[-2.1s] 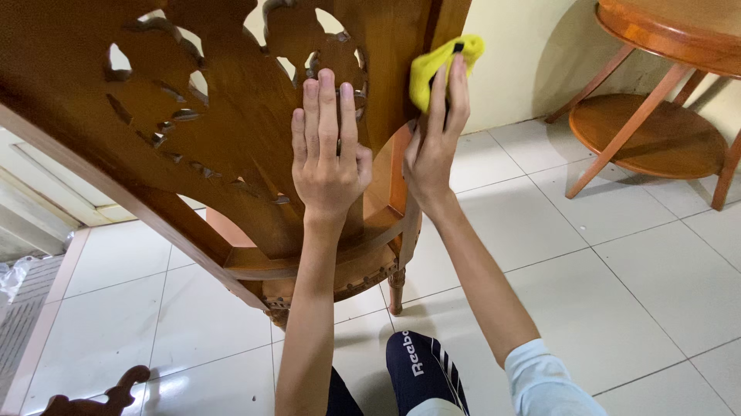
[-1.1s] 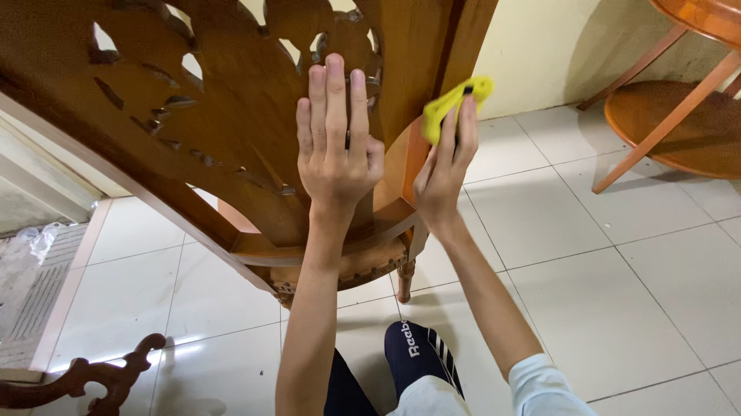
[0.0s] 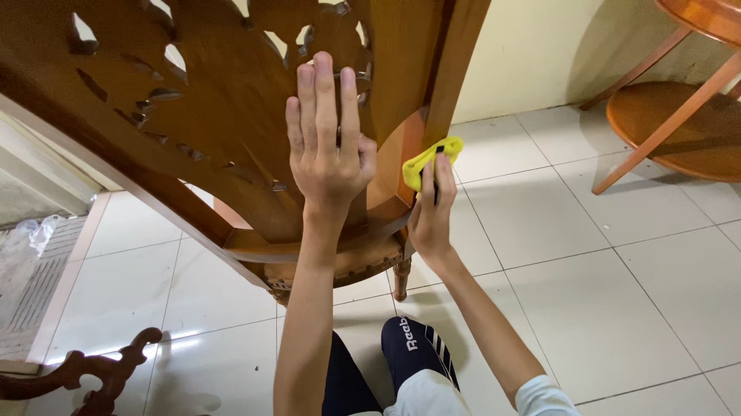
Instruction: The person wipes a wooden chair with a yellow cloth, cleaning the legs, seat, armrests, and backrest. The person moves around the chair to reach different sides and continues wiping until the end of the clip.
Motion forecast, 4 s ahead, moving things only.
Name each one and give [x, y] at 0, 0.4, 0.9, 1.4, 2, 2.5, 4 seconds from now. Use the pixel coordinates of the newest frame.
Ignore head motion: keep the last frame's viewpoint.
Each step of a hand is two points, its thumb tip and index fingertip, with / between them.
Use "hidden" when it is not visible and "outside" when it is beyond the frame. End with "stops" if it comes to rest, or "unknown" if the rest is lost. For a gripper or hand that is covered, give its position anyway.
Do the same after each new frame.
yellow cloth with dark backing: [430, 162] [448, 100] [429, 170] [441, 127] [440, 125] [423, 180] [429, 147]
left hand: [332, 130]/[342, 74] [337, 130]/[343, 75] [333, 135]/[342, 79] [340, 141]/[343, 87] [344, 156]/[345, 109] [344, 159]/[344, 113] [340, 165]/[343, 124]
right hand: [423, 189]/[427, 162] [440, 144]/[448, 100] [420, 193]/[426, 170] [430, 162]/[440, 129] [426, 153]/[445, 121] [403, 199]/[422, 180] [415, 173]/[428, 146]

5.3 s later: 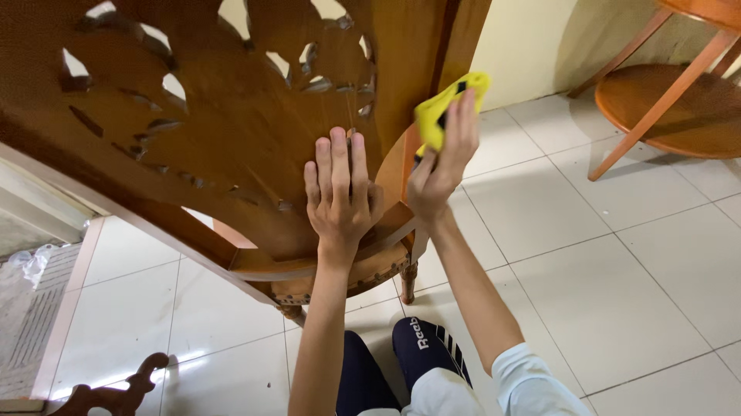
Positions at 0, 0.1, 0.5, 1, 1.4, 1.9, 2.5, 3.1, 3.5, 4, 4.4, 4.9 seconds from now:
yellow cloth with dark backing: [449, 110] [430, 118] [438, 109] [415, 105] [459, 66] [437, 54] [428, 3] outside outside outside outside [434, 38]
left hand: [353, 176]/[354, 135] [352, 176]/[352, 136] [350, 176]/[346, 139] [361, 121]/[357, 63] [355, 124]/[356, 65] [357, 126]/[351, 71] [345, 67]/outside [339, 56]/outside [337, 67]/outside [335, 77]/outside stops
right hand: [437, 143]/[453, 104] [426, 149]/[434, 115] [430, 136]/[435, 102] [412, 134]/[440, 98] [448, 108]/[481, 54] [437, 96]/[457, 35] [434, 53]/outside [430, 3]/outside outside outside outside [431, 70]/[452, 19]

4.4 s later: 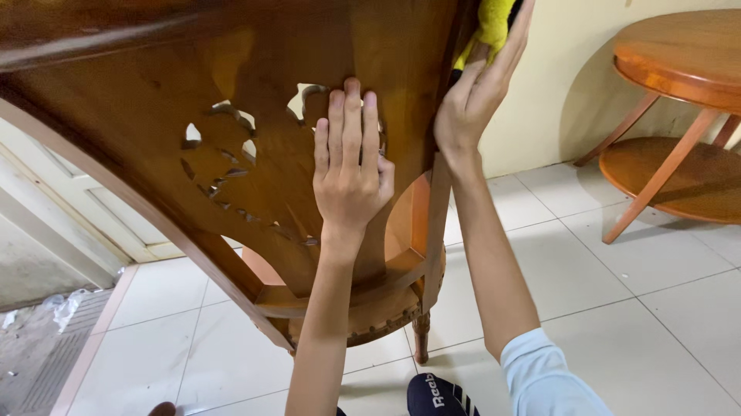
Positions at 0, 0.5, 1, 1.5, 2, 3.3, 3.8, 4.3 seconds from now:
yellow cloth with dark backing: [489, 29] [446, 121] [444, 193] [474, 64] [460, 119] [455, 129] [448, 73] [436, 93]
left hand: [361, 153]/[366, 98] [361, 155]/[366, 99] [360, 160]/[364, 106] [363, 165]/[369, 112] [364, 162]/[370, 112] [360, 171]/[368, 120] [361, 173]/[366, 122] [347, 204]/[346, 159]
right hand: [481, 64]/[521, 10] [444, 144]/[460, 108] [437, 215]/[456, 184] [462, 100]/[496, 48] [452, 151]/[474, 110] [446, 160]/[477, 111] [451, 95]/[471, 50] [434, 124]/[455, 79]

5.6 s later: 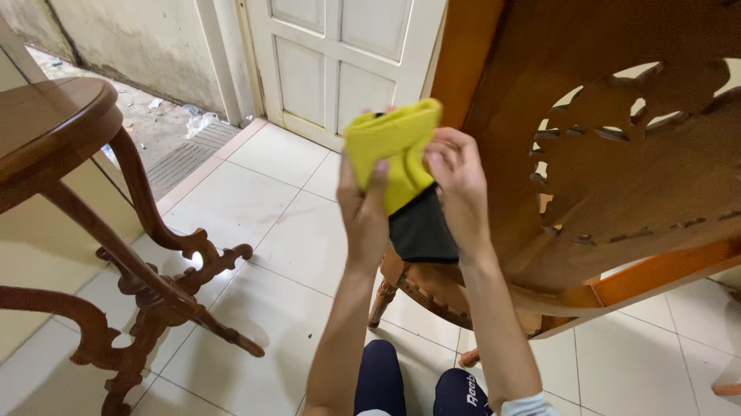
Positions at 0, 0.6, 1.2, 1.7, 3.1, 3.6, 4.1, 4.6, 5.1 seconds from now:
yellow cloth with dark backing: [398, 165] [448, 32] [442, 43] [440, 36] [428, 38] [422, 33] [434, 58] [434, 60] [419, 48]
left hand: [381, 154]/[366, 117] [459, 43]/outside [455, 45]/outside [471, 34]/outside [437, 57]/outside [436, 42]/outside [435, 74]/[453, 14] [438, 78]/[457, 17] [419, 74]/[430, 5]
right hand: [431, 150]/[432, 129] [583, 226]/[577, 215] [612, 251]/[648, 227] [592, 265]/[606, 237] [591, 277]/[579, 264] [583, 280]/[570, 270] [569, 282]/[557, 274] [557, 285]/[544, 277] [556, 283]/[545, 263]

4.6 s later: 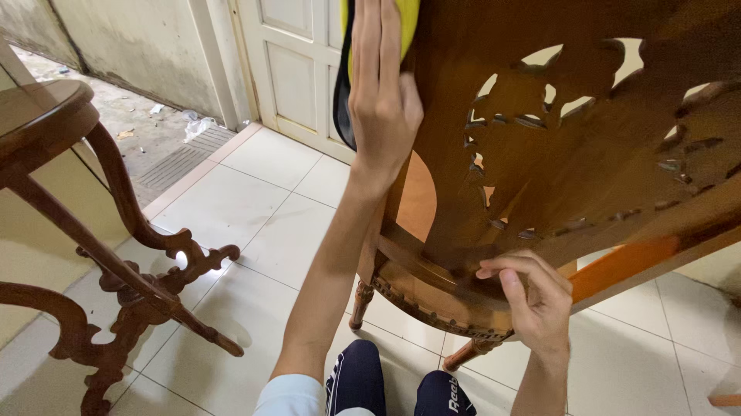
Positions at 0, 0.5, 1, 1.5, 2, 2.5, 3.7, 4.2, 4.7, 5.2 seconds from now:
yellow cloth with dark backing: [375, 49] [362, 38] [371, 82] [367, 37] [381, 102] [374, 80] [377, 158] [379, 54] [374, 145] [375, 69]
left hand: [384, 68]/[388, 6] [367, 64]/outside [376, 109]/[373, 46] [381, 64]/outside [384, 129]/[385, 70] [392, 119]/[376, 52] [389, 184]/[388, 131] [389, 92]/[386, 18] [382, 173]/[379, 116] [389, 89]/[384, 29]
right hand: [505, 269]/[494, 262] [505, 267]/[496, 248] [499, 267]/[495, 245] [497, 268]/[494, 242] [491, 258]/[485, 238] [486, 262]/[477, 243] [480, 267]/[468, 255] [495, 278]/[482, 266] [498, 298]/[486, 284] [485, 310]/[474, 296]

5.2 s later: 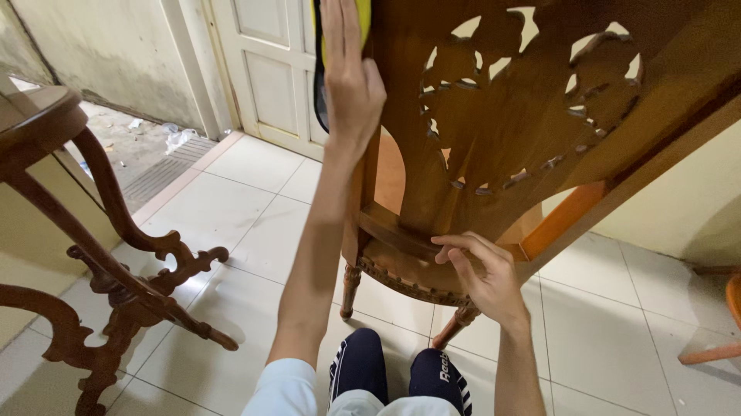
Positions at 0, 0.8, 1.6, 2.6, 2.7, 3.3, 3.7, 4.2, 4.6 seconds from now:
yellow cloth with dark backing: [340, 40] [340, 51] [344, 98] [340, 106] [330, 79] [347, 143] [340, 89] [346, 154] [340, 91]
left hand: [355, 61]/[344, 1] [352, 78]/[338, 14] [348, 119]/[344, 65] [346, 129]/[337, 74] [339, 106]/[330, 43] [354, 167]/[347, 118] [347, 115]/[341, 55] [354, 176]/[346, 129] [344, 120]/[340, 60]
right hand: [449, 252]/[439, 241] [436, 245]/[425, 235] [439, 248]/[429, 239] [439, 252]/[429, 243] [438, 253]/[429, 244] [434, 254]/[425, 246] [436, 259]/[426, 251] stops

